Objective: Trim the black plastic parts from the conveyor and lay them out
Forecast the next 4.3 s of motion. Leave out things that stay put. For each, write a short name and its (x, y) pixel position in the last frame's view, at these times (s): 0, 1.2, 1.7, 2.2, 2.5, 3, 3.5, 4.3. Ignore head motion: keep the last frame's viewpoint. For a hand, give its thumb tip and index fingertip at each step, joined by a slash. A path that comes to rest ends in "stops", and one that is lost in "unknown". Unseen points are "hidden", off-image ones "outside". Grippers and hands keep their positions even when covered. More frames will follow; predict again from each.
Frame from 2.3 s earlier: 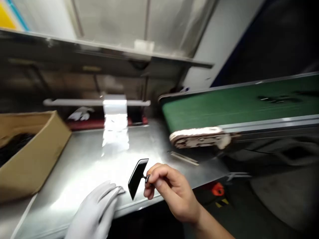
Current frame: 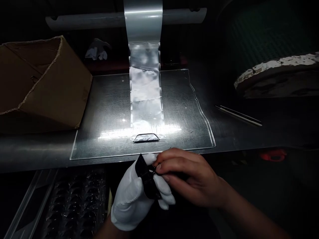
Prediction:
black trapezoid plastic part: (147, 177) hidden hidden (159, 168) (138, 175) (130, 184) (135, 184) (132, 185)
slim metal utility knife: (240, 116) (240, 116) (240, 116) (227, 111) (163, 165) (145, 173) (149, 177) (164, 155)

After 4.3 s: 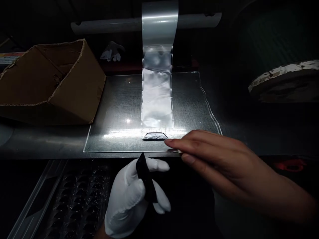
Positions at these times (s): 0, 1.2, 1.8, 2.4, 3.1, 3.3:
black trapezoid plastic part: (146, 177) (147, 181) (128, 166) (129, 167) (133, 213) (131, 202)
slim metal utility knife: (177, 151) (161, 155) (158, 167) (157, 169) (164, 179) (171, 183)
left hand: (144, 176)/(162, 165) (144, 176)/(161, 173) (125, 166)/(131, 155) (129, 165)/(133, 156) (156, 211)/(148, 191) (147, 206)/(141, 187)
right hand: (186, 159)/(166, 145) (171, 159)/(156, 146) (165, 171)/(160, 170) (171, 171)/(170, 175) (170, 186)/(181, 200) (180, 182)/(179, 191)

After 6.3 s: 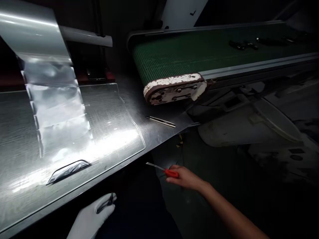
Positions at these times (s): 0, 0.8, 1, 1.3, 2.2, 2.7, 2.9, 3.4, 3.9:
right hand: (165, 179)/(168, 178) (153, 157)/(154, 163) (146, 162)/(148, 168) (141, 166)/(146, 173) outside outside outside outside outside

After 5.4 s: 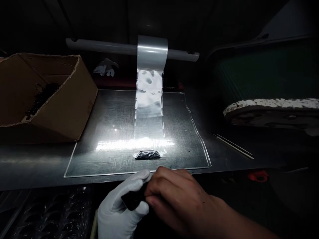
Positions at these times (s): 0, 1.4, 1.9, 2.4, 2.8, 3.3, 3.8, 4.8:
black trapezoid plastic part: (134, 198) (146, 142) stops
black trapezoid plastic part: (148, 155) (148, 155) (148, 155) (148, 155) (148, 155) (148, 155) (152, 151) (85, 220)
slim metal utility knife: (235, 146) (235, 146) (232, 139) (160, 145) (144, 146) (213, 147) (246, 148) (246, 148)
left hand: (148, 200)/(139, 183) (149, 175)/(156, 161) (115, 145)/(116, 137) (140, 149)/(141, 139) (138, 148)/(138, 146) (140, 149)/(139, 145) (148, 153)/(157, 148) (72, 229)/(77, 215)
right hand: (151, 201)/(149, 201) (155, 142)/(156, 143) (237, 142)/(234, 139) (169, 148)/(163, 144) (154, 146)/(149, 145) (224, 153)/(217, 147) (192, 149)/(183, 144) outside/(91, 230)

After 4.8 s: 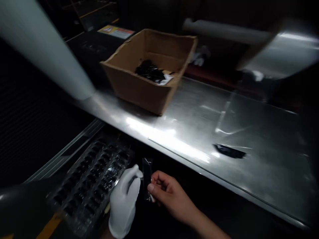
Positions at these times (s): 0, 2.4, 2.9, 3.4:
black trapezoid plastic part: (230, 151) (242, 150) (237, 155) (232, 160)
clear protective film strip: (252, 96) (265, 106) (263, 104) (285, 116)
left hand: (140, 178)/(144, 171) (258, 146)/(249, 151) (249, 146)/(244, 151) (248, 167)/(244, 170)
right hand: (147, 188)/(153, 189) (204, 210)/(197, 203) unknown

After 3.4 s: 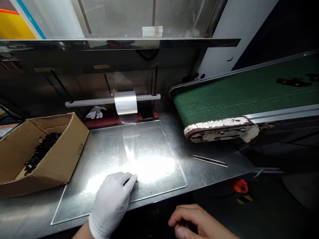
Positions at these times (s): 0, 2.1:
black trapezoid plastic part: (293, 82) (153, 184)
left hand: (131, 180)/(136, 181) (124, 194)/(142, 178)
right hand: (176, 231)/(169, 227) (164, 171)/(170, 172)

